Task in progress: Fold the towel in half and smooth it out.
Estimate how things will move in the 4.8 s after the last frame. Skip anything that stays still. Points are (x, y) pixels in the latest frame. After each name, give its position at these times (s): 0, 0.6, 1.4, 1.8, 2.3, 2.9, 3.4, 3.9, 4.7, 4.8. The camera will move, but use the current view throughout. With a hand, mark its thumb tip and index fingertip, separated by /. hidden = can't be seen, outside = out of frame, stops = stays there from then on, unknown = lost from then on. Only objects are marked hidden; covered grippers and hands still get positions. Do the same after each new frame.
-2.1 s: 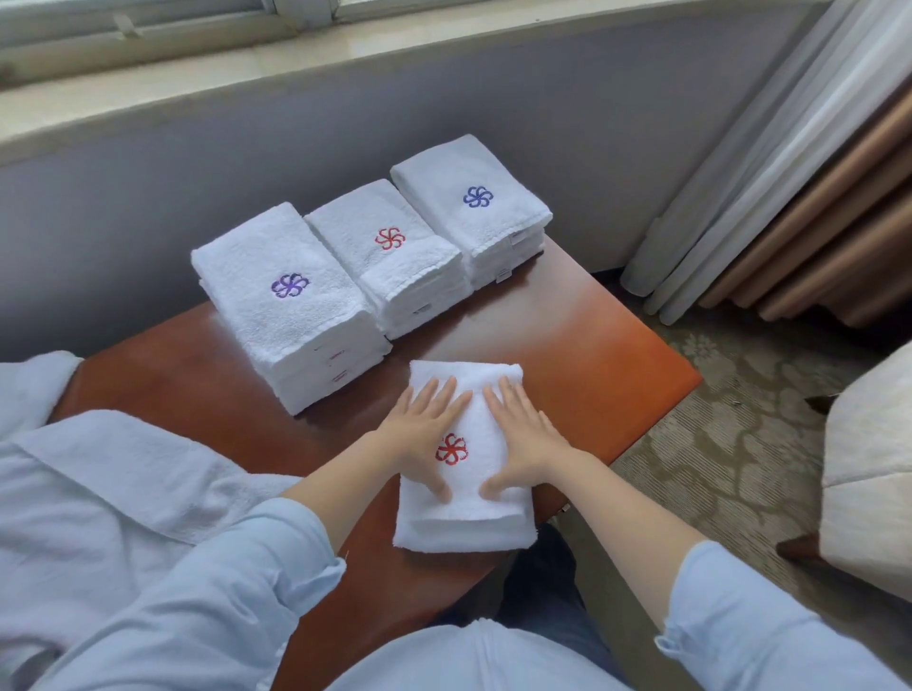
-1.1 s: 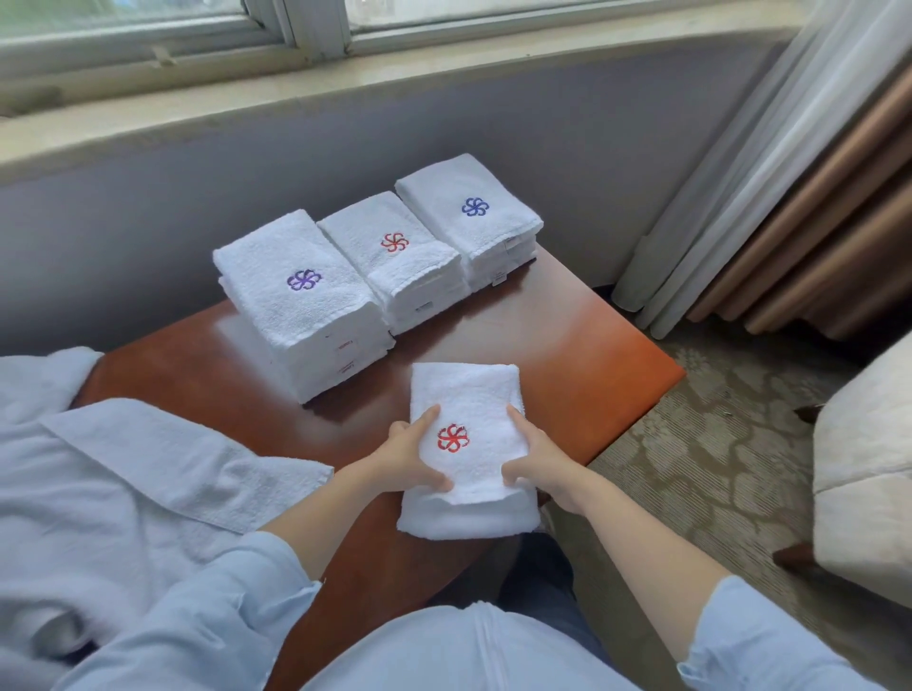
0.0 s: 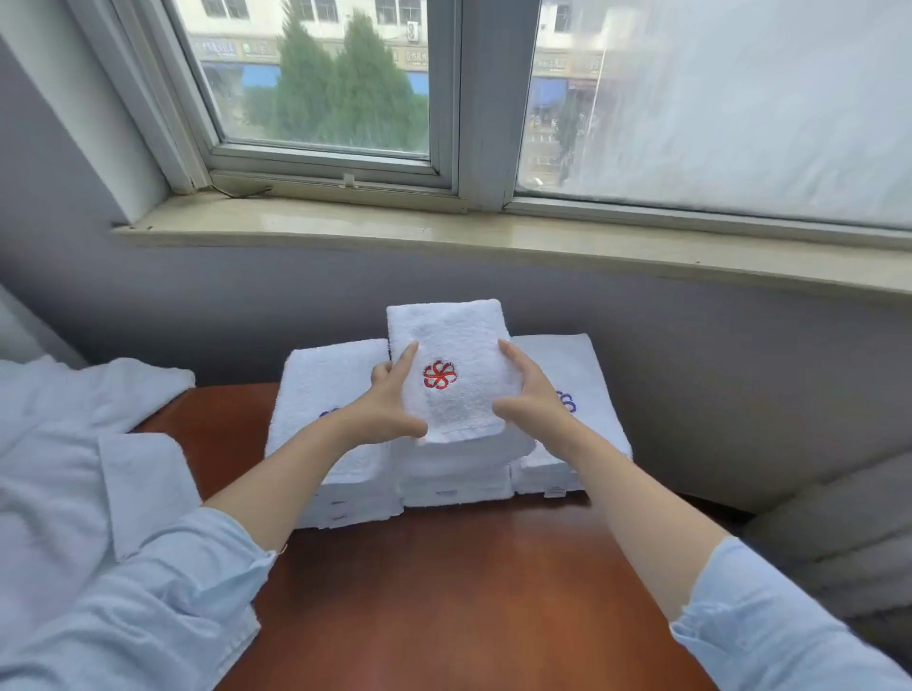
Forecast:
thick folded white towel with red flower: (456, 376) (449, 395) (448, 382) stops
white hand towel with red pinwheel flower: (114, 506) (114, 506) (114, 506) (114, 506) (114, 506) (96, 555) (30, 568) outside outside outside
left hand: (418, 431)/(418, 344) (419, 445)/(418, 373) (283, 565)/(235, 485) (80, 666)/(11, 595) outside outside outside outside outside outside
right hand: (501, 410)/(496, 343) (486, 429)/(489, 377) (330, 545)/(299, 464) (154, 615)/(116, 534) (1, 533)/outside outside outside outside (575, 666)/(557, 680) (609, 664)/(595, 674)

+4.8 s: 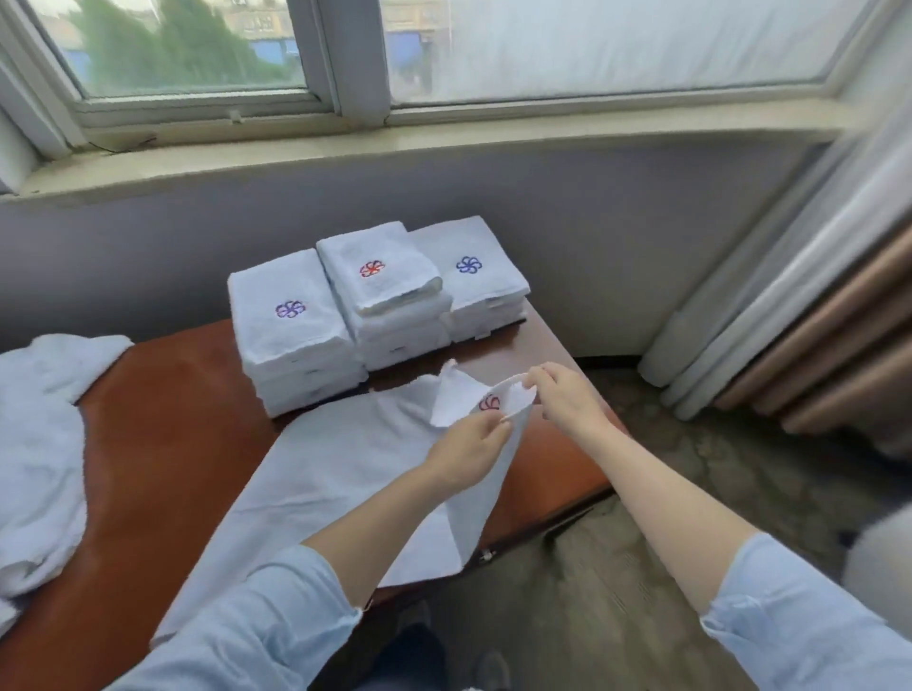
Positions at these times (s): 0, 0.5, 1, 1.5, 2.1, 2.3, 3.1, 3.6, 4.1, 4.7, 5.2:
white hand towel with red pinwheel flower: (349, 484) (403, 495) (411, 489) (395, 481) (406, 488) (405, 491) (419, 476) (435, 385) (430, 397) (464, 416) (456, 411)
left hand: (509, 418)/(517, 439) (482, 426)/(489, 402) (475, 404)/(489, 375) (471, 407)/(486, 379) (472, 404)/(476, 411) (460, 410)/(460, 397) (435, 386)/(431, 387) (410, 319)/(402, 328) (473, 376)/(460, 381) (446, 397)/(448, 402) (335, 441)/(329, 435)
right hand: (530, 376)/(525, 390) (558, 419)/(548, 401) (545, 418)/(533, 401) (538, 396)/(524, 384) (522, 388)/(510, 383) (527, 391)/(517, 390) (527, 347)/(530, 356) (522, 274)/(507, 273) (561, 334)/(552, 335) (515, 379)/(500, 381) (407, 382)/(397, 358)

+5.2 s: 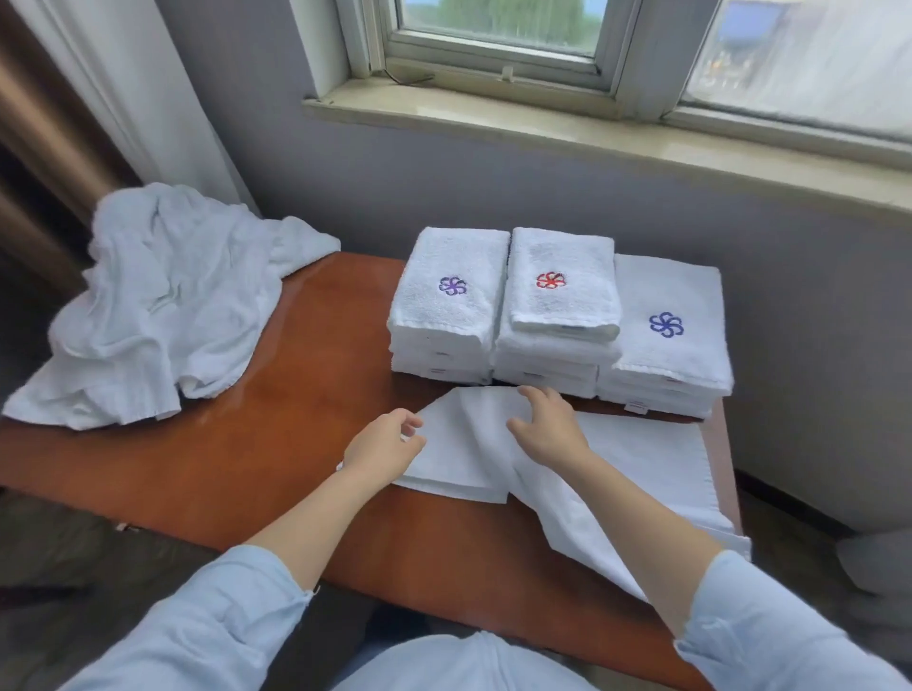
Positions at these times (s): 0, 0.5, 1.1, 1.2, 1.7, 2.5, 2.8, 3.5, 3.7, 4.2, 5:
white hand towel with red pinwheel flower: (549, 477) (549, 476) (518, 447) (511, 449) (487, 495) (440, 466) (418, 480) (372, 467) (389, 466) (403, 466) (425, 488)
left hand: (419, 432)/(419, 422) (393, 447)/(406, 427) (372, 344)/(385, 354) (363, 342)/(365, 362) (311, 464)/(324, 445) (309, 371)/(319, 392) (300, 415)/(326, 377) (245, 422)/(260, 404) (253, 444)/(263, 421) (239, 400)/(239, 392) (203, 504)/(212, 441)
right hand: (516, 418)/(521, 385) (492, 419)/(480, 389) (476, 409)/(477, 392) (454, 433)/(453, 413) (380, 481)/(388, 460) (310, 449)/(313, 437) (275, 505)/(276, 488) (265, 486)/(256, 474) (279, 487)/(277, 476) (303, 457)/(312, 425) (306, 520)/(294, 487)

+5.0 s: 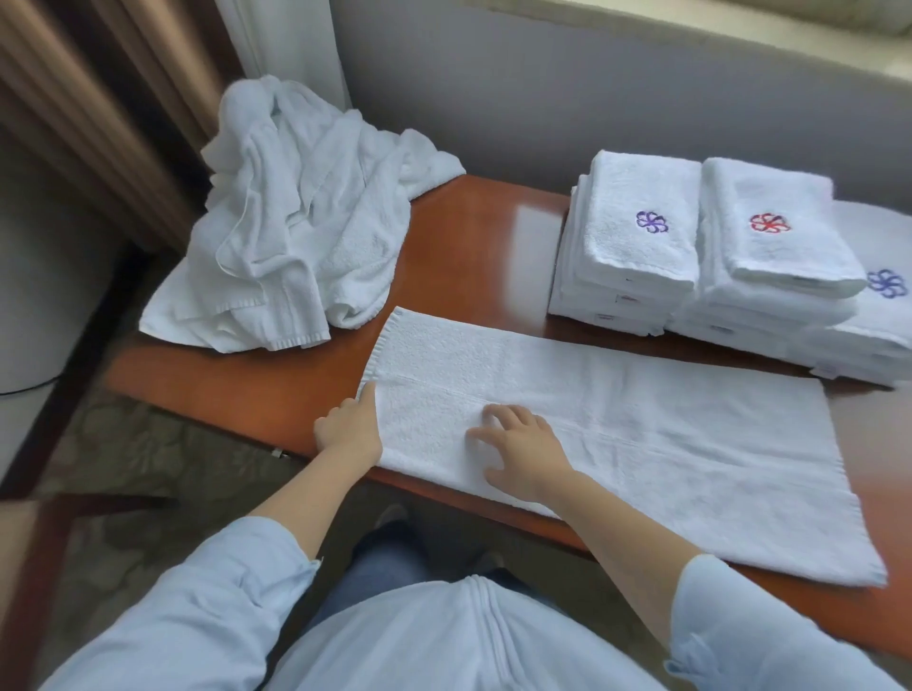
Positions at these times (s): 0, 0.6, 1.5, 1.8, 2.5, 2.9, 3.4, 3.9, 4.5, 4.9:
white hand towel with red pinwheel flower: (613, 442) (607, 431) (580, 429) (607, 457) (586, 473) (570, 459) (568, 456) (653, 483) (634, 492) (641, 491)
left hand: (367, 440)/(368, 377) (447, 357)/(452, 316) (431, 347)/(438, 345) (409, 374)/(420, 384) (549, 474)/(562, 451) (680, 485)/(696, 463) (688, 458)/(696, 454) (724, 424)/(730, 426) (717, 539)/(715, 507) (755, 565)/(750, 514)
right hand: (488, 465)/(466, 430) (550, 375)/(541, 339) (575, 368)/(566, 359) (577, 410)/(566, 399) (681, 516)/(667, 486) (774, 521)/(764, 480) (815, 482)/(784, 465) (907, 433)/(877, 425) (853, 559)/(815, 513) (859, 569)/(846, 538)

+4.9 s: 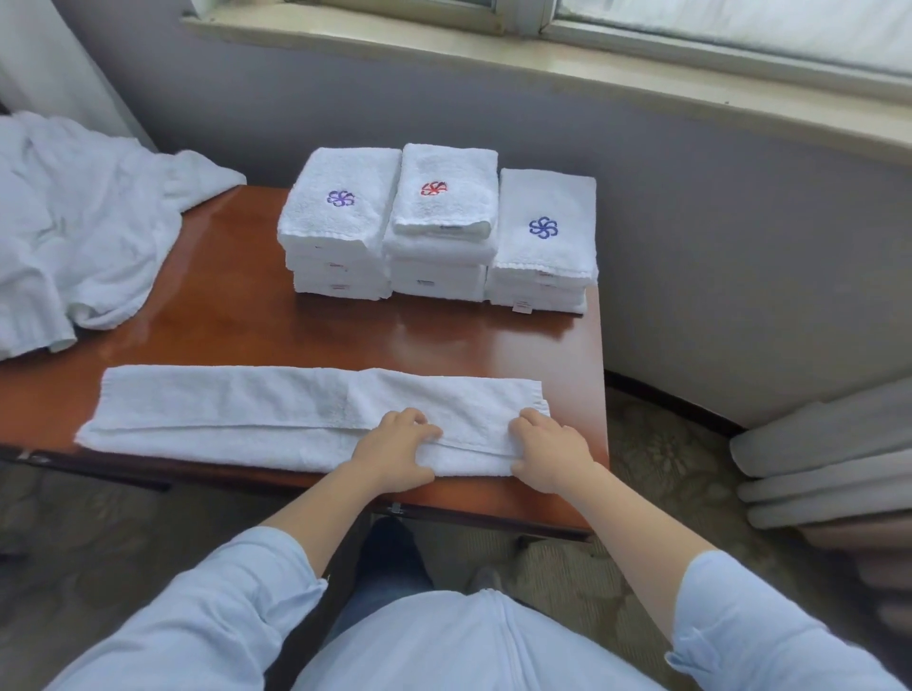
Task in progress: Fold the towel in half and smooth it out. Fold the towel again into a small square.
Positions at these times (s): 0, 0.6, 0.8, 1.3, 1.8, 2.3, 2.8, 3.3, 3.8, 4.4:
white hand towel with red pinwheel flower: (321, 420) (356, 428) (353, 427) (351, 421) (350, 425) (356, 426) (360, 428) (338, 424) (319, 421) (305, 419)
left hand: (430, 468)/(441, 430) (366, 379)/(386, 370) (362, 383)/(382, 372) (377, 396)/(394, 375) (421, 420)/(430, 417) (427, 435)/(438, 416) (301, 439)/(309, 414) (152, 417)/(157, 395) (161, 392)/(154, 386) (254, 360)/(256, 372)
right hand: (516, 457)/(516, 436) (464, 395)/(456, 372) (471, 391)/(461, 387) (448, 416)/(451, 399) (553, 423)/(531, 420) (529, 436)/(525, 429) (371, 425)/(358, 411) (223, 427)/(225, 403) (205, 453)/(228, 408) (204, 399)/(208, 363)

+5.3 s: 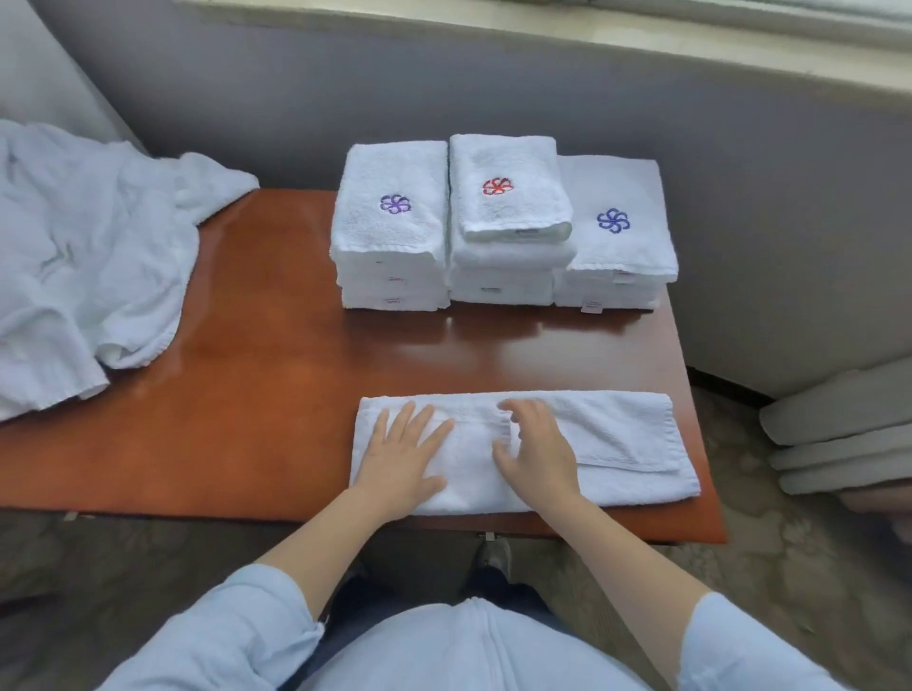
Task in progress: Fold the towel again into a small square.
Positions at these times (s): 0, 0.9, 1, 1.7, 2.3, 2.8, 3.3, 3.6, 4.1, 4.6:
white hand towel with red pinwheel flower: (520, 450) (474, 435) (474, 434) (465, 442) (468, 441) (473, 440) (440, 439) (378, 427) (356, 435) (363, 440)
left hand: (445, 471)/(450, 414) (413, 473)/(398, 383) (415, 474)/(400, 382) (531, 453)/(552, 413) (564, 450)/(579, 420) (583, 421)/(591, 406) (492, 399)/(502, 391) (355, 382)/(367, 372) (303, 420)/(298, 401) (308, 464)/(348, 386)
right hand: (495, 442)/(498, 407) (440, 469)/(439, 398) (444, 458)/(450, 394) (599, 443)/(610, 409) (614, 440)/(624, 440) (600, 438)/(627, 434) (537, 382)/(503, 374) (441, 365)/(422, 365) (363, 441)/(375, 397) (348, 476)/(370, 392)

